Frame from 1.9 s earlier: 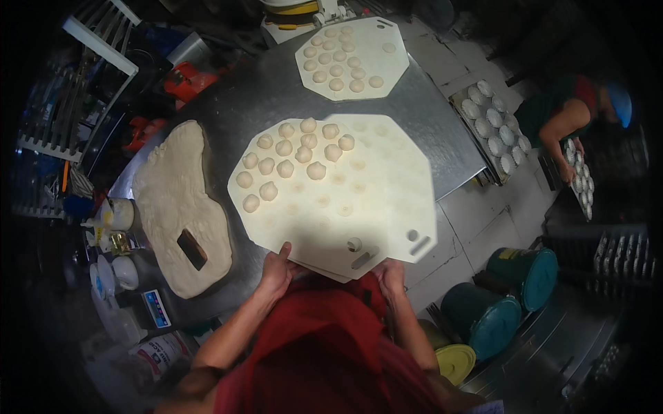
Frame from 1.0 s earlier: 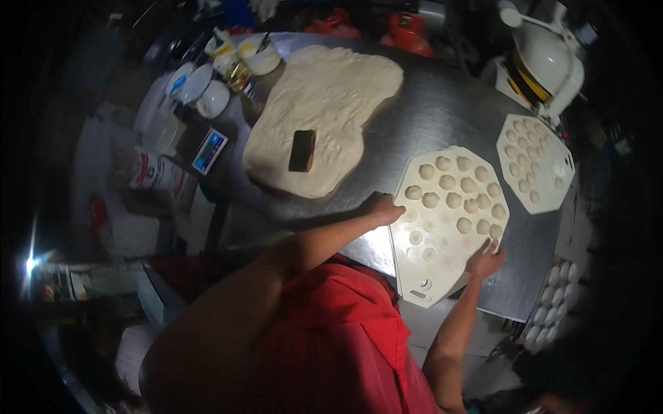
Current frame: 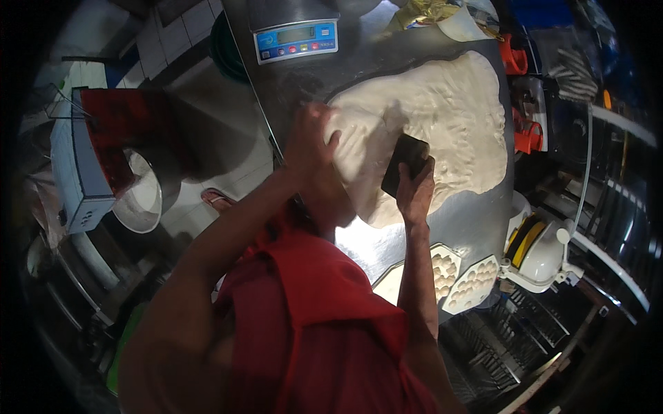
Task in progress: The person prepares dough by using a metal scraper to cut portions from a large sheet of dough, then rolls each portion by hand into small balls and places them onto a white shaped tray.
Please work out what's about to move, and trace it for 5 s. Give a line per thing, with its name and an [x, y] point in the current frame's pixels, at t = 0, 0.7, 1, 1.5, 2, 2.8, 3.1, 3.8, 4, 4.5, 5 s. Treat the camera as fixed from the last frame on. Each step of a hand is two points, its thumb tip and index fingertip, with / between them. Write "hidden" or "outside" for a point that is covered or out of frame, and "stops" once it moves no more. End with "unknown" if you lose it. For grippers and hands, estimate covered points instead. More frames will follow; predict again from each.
metal dough scraper: [405, 166] [362, 168] [369, 237] [415, 145] [407, 141] stops
long dough strip: hidden [339, 172] [346, 176] [349, 184] [351, 204] [352, 218] [359, 207] [389, 261] [412, 274] [396, 286] [388, 272]
left hand: [336, 136]/[336, 107] [314, 147]/[305, 139] [297, 160]/[299, 127] [336, 175]/[343, 151] [344, 222]/[352, 198] [322, 181]/[302, 166] [285, 156]/[270, 141] [384, 275]/[413, 259] [411, 283]/[423, 267] [394, 290]/[382, 283] [394, 290]/[394, 282]
right hand: [404, 162]/[417, 155] [361, 181]/[356, 151] [378, 255]/[381, 230] [369, 186]/[412, 157] [355, 224]/[359, 215] [346, 246]/[378, 238] [396, 214]/[427, 216] [407, 279]/[416, 270] [421, 299]/[432, 287] [411, 295]/[407, 294] [417, 294]/[406, 293]

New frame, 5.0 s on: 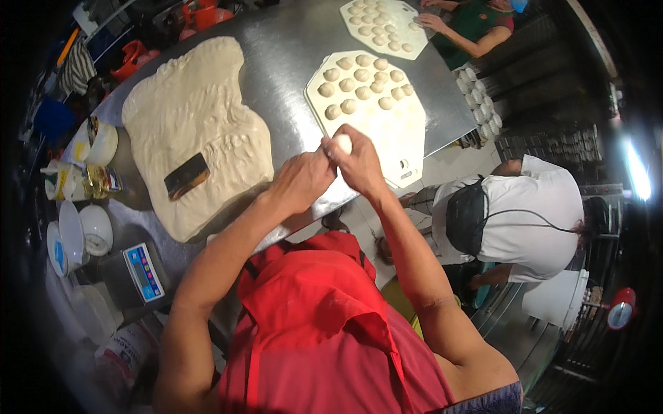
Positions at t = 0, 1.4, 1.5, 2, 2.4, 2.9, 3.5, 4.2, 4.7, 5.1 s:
long dough strip: [306, 176] [315, 168] [297, 167] [306, 160] [313, 175] [295, 172] [303, 187] [291, 180] [292, 195] [356, 168]
small dough ball: hidden [346, 133] [316, 171] [351, 129] stops
small dough ball: hidden hidden hidden hidden [348, 145] [369, 123] stops
small dough ball: hidden hidden hidden hidden hidden hidden [338, 158] [366, 140] stops
left hand: [329, 165]/[323, 162] [334, 160]/[329, 158] [320, 153]/[315, 147] [312, 166]/[310, 143] [338, 166]/[332, 166] [304, 166]/[302, 153] [329, 176]/[322, 173] [300, 178]/[298, 158] [301, 194]/[300, 193] [385, 159]/[373, 154]
right hand: [325, 140]/[333, 149] [333, 137]/[339, 143] [311, 159]/[315, 156] [329, 146]/[333, 135] [330, 142]/[341, 142] [364, 130]/[369, 119] [322, 155]/[333, 153] [362, 145]/[366, 134] [302, 178]/[313, 177] [390, 139]/[391, 147]

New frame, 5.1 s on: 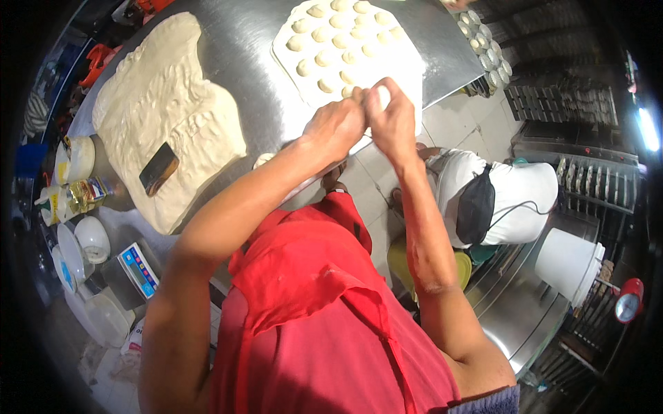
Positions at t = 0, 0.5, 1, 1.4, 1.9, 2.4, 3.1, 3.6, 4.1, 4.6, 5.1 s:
long dough strip: [331, 132] [329, 108] [325, 139] [323, 117] [323, 106] [319, 138] [316, 120] [308, 147] [326, 112] [328, 113] [298, 141]
small dough ball: [381, 97] [373, 77] stops
small dough ball: hidden hidden [368, 111] [368, 89] [390, 60] stops
small dough ball: hidden hidden hidden hidden hidden [357, 100] [361, 96] [373, 96] stops
small dough ball: hidden hidden hidden hidden hidden hidden hidden [348, 114] [390, 98] [392, 86] [392, 86]
left hand: [366, 120]/[352, 114] [333, 110]/[336, 88] [356, 125]/[348, 126] [341, 110]/[332, 107] [327, 115]/[323, 90] [343, 126]/[333, 126] [324, 125]/[323, 99] [332, 138]/[326, 138] [333, 118]/[328, 101] [330, 121]/[327, 114] [332, 134]/[329, 125]
right hand: [367, 96]/[370, 105] [372, 82]/[380, 73] [350, 109]/[360, 104] [358, 94]/[362, 90] [345, 92]/[346, 82] [337, 97]/[348, 106] [355, 106]/[359, 96] [322, 114]/[341, 109] [393, 99]/[393, 87] [335, 112]/[339, 98] [304, 130]/[308, 121]

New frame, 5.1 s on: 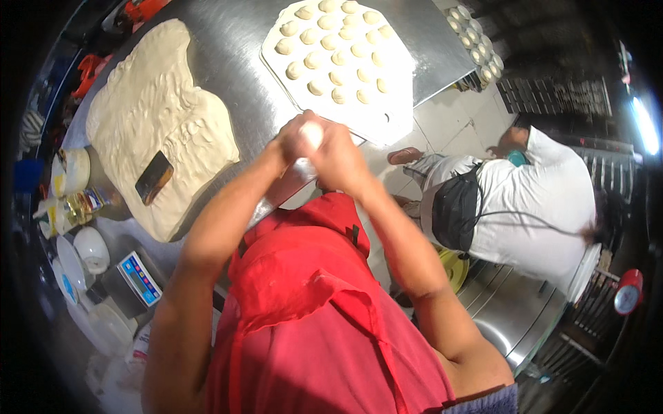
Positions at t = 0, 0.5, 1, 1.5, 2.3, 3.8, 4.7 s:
white octagonal tray: [340, 64] [340, 64] [340, 64] [340, 64] [340, 64] [295, 85] outside
long dough strip: [290, 145] [305, 133] [324, 139] [288, 142] [285, 133] hidden hidden
small dough ball: [311, 135] [393, 71] [389, 70] [389, 70] [389, 70] hidden hidden
small dough ball: hidden hidden hidden [312, 118] [388, 61] hidden hidden
left hand: [324, 137]/[320, 127] [307, 136]/[305, 111] [328, 144]/[321, 148] [298, 136]/[294, 135] [284, 130]/[280, 117] [267, 158]/[250, 131] [276, 166]/[242, 139]
right hand: [294, 135]/[298, 126] [393, 73]/[398, 69] [328, 127]/[337, 128] [302, 120]/[305, 114] [396, 45]/[399, 48] [367, 146]/[363, 143] [306, 20]/[302, 13]

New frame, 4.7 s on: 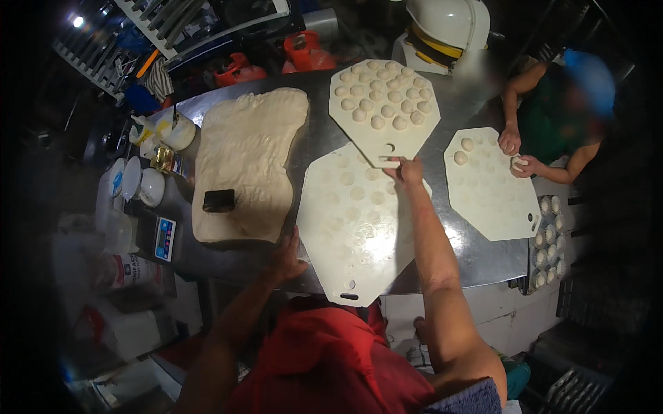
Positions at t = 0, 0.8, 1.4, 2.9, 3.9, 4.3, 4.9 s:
white octagonal tray: [354, 219] [348, 246] [358, 238] hidden hidden hidden hidden
white octagonal tray: [491, 184] [491, 184] [485, 200] [352, 244] [368, 229] stops
long dough strip: hidden [285, 271] hidden hidden [304, 230] [292, 221] [314, 222]
left hand: [304, 262]/[294, 226] [288, 272]/[289, 254] [295, 268]/[296, 262] [304, 251]/[304, 240] [305, 232]/[305, 203] [291, 233]/[299, 227] [319, 232]/[318, 229]
right hand: [401, 159]/[402, 150] [395, 212]/[410, 203] [473, 221]/[493, 216] [357, 331]/[355, 340] [375, 230]/[377, 224] [285, 225]/[289, 210] [301, 222]/[312, 225]

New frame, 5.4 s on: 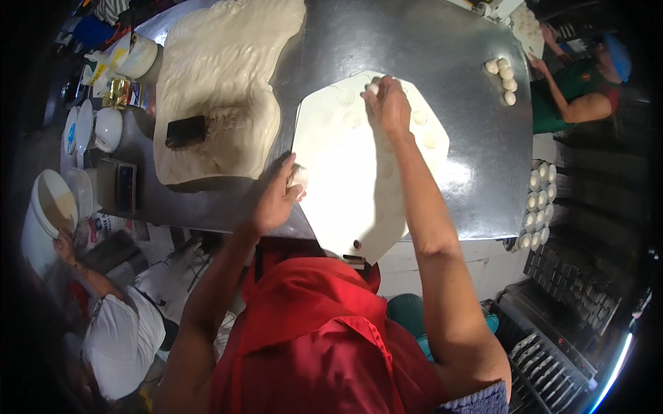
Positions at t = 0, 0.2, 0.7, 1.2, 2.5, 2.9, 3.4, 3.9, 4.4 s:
white octagonal tray: [368, 164] [368, 164] [368, 164] [368, 164] [390, 173] [393, 151] [363, 143] stops
metal dough scraper: [186, 131] [186, 131] [186, 131] [186, 131] [186, 131] [186, 131] [180, 142] [177, 127] [154, 176]
long dough strip: [298, 179] [305, 162] [300, 174] [295, 157] hidden hidden hidden hidden hidden
small dough ball: hidden hidden [325, 169] [375, 140] [413, 96] [413, 96] [413, 96] hidden hidden
left hand: [298, 187]/[294, 155] [304, 169]/[297, 136] [314, 181]/[307, 178] [298, 161]/[299, 146] [383, 161]/[394, 151] [216, 197]/[221, 186] [183, 174]/[178, 172] [182, 169]/[172, 170] [186, 170]/[183, 173]
right hand: [367, 92]/[379, 85] [337, 125]/[337, 122] [294, 161]/[319, 166] [361, 142]/[371, 132] [360, 220]/[366, 205] [317, 150]/[314, 116] [207, 140]/[196, 122] [191, 127]/[186, 112] [157, 170]/[157, 163]

